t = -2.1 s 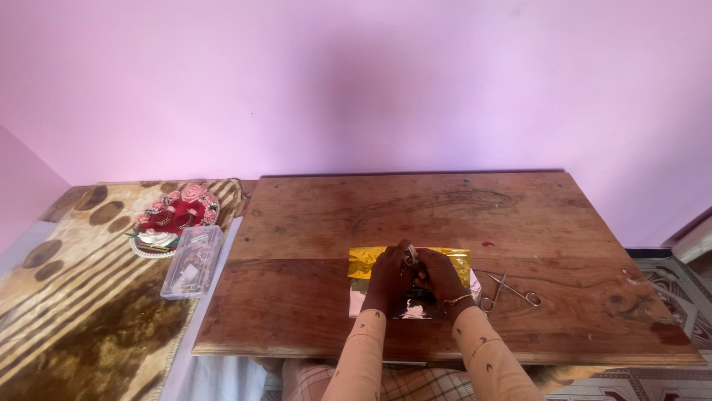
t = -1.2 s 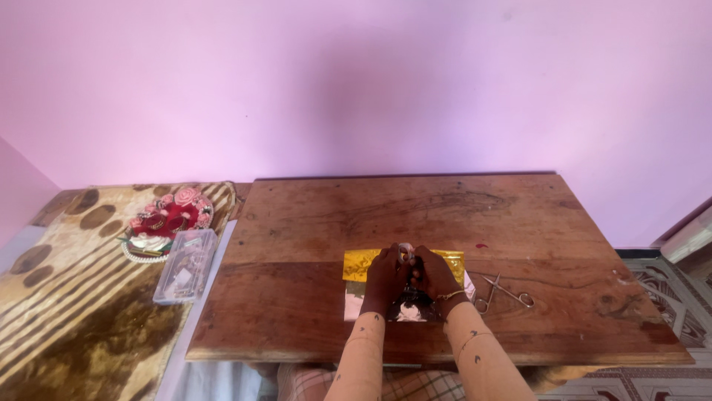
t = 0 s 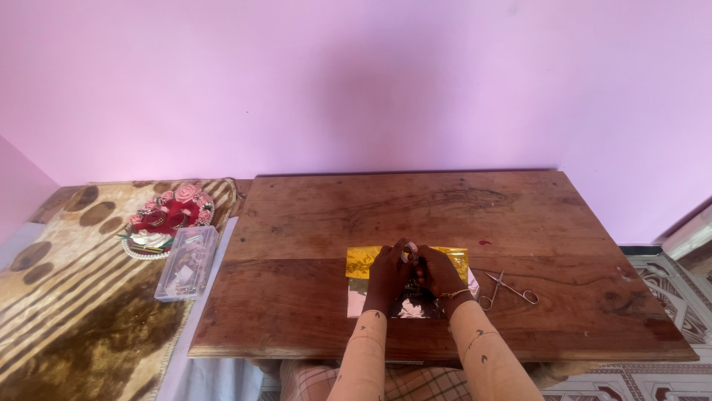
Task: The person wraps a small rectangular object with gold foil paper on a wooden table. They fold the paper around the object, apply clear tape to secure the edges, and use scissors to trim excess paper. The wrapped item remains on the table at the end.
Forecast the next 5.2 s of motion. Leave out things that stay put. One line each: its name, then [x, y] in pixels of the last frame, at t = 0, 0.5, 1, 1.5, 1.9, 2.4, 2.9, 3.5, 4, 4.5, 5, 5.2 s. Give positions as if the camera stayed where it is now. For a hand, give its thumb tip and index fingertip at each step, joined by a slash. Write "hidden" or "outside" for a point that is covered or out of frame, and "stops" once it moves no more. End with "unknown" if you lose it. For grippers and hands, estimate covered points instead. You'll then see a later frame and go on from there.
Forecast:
left hand: [412, 262]/[406, 239] [411, 262]/[409, 240] [407, 251]/[398, 237] [411, 245]/[409, 239] [410, 257]/[411, 249] [413, 256]/[411, 251] [409, 256]/[409, 249] stops

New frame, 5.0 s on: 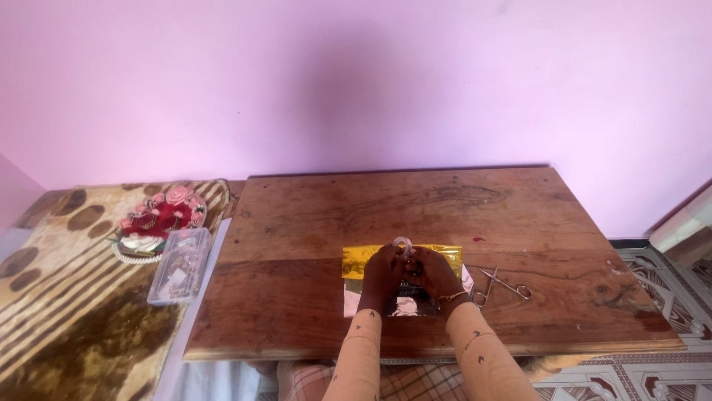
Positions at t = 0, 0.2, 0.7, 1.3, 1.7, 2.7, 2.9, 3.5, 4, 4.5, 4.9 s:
left hand: [402, 255]/[401, 250] [402, 255]/[401, 249] [404, 255]/[403, 248] [407, 255]/[407, 249] [405, 253]/[405, 248] [406, 260]/[404, 236] [405, 261]/[406, 238] [403, 261]/[405, 238] [402, 261]/[402, 237] [394, 251]/[395, 231] [403, 255]/[403, 239]

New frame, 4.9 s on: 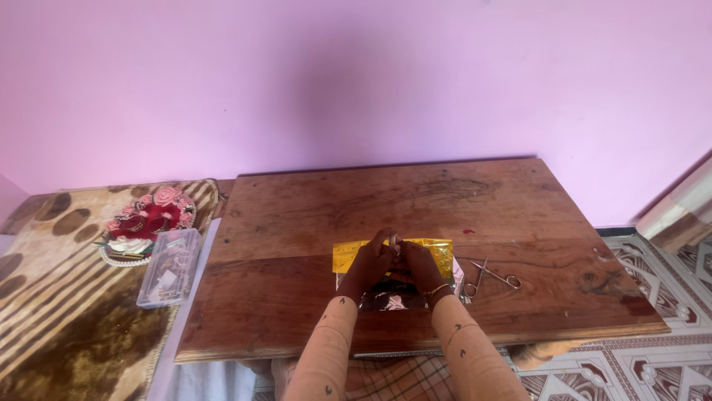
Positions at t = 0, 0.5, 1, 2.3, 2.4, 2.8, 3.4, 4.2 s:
small roll of clear tape: [393, 242] [399, 241] [398, 241] [405, 234] [405, 234] [408, 227] [397, 232] [398, 230]
left hand: [394, 248]/[394, 232] [395, 245]/[394, 237] [404, 235]/[396, 236] [414, 275]/[407, 236] [412, 259]/[409, 231] [411, 264]/[407, 228] [396, 236]/[392, 220] [393, 242]/[388, 226]
right hand: [401, 241]/[392, 245] [399, 240]/[394, 249] [403, 245]/[391, 254] [405, 234]/[398, 248] [405, 235]/[398, 244] [410, 229]/[400, 242] [403, 234]/[391, 248] [401, 239]/[395, 247]

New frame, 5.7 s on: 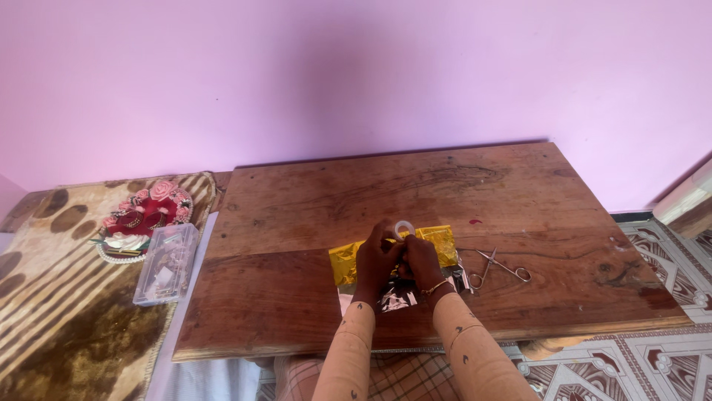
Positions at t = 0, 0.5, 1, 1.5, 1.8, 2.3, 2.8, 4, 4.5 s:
right hand: [410, 237]/[404, 251] [411, 229]/[402, 236] [399, 236]/[395, 242] [407, 237]/[401, 248] [410, 238]/[402, 247] [407, 240]/[402, 246] [410, 230]/[410, 245] [405, 227]/[400, 236] [407, 227]/[402, 236]

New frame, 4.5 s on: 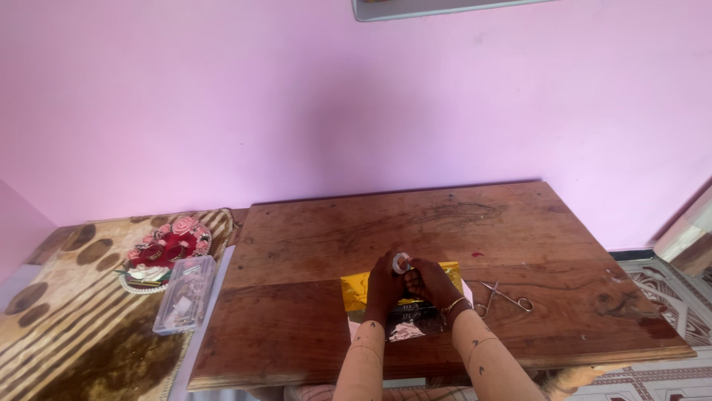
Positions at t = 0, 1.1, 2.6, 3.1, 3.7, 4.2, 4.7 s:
small roll of clear tape: [400, 263] [402, 260] [401, 257] [400, 256] [407, 257] stops
right hand: [411, 257]/[406, 266] [415, 256]/[409, 263] [413, 255]/[411, 261] [407, 262]/[400, 258] [414, 253]/[410, 260] [420, 244]/[415, 256] [416, 251]/[414, 258]

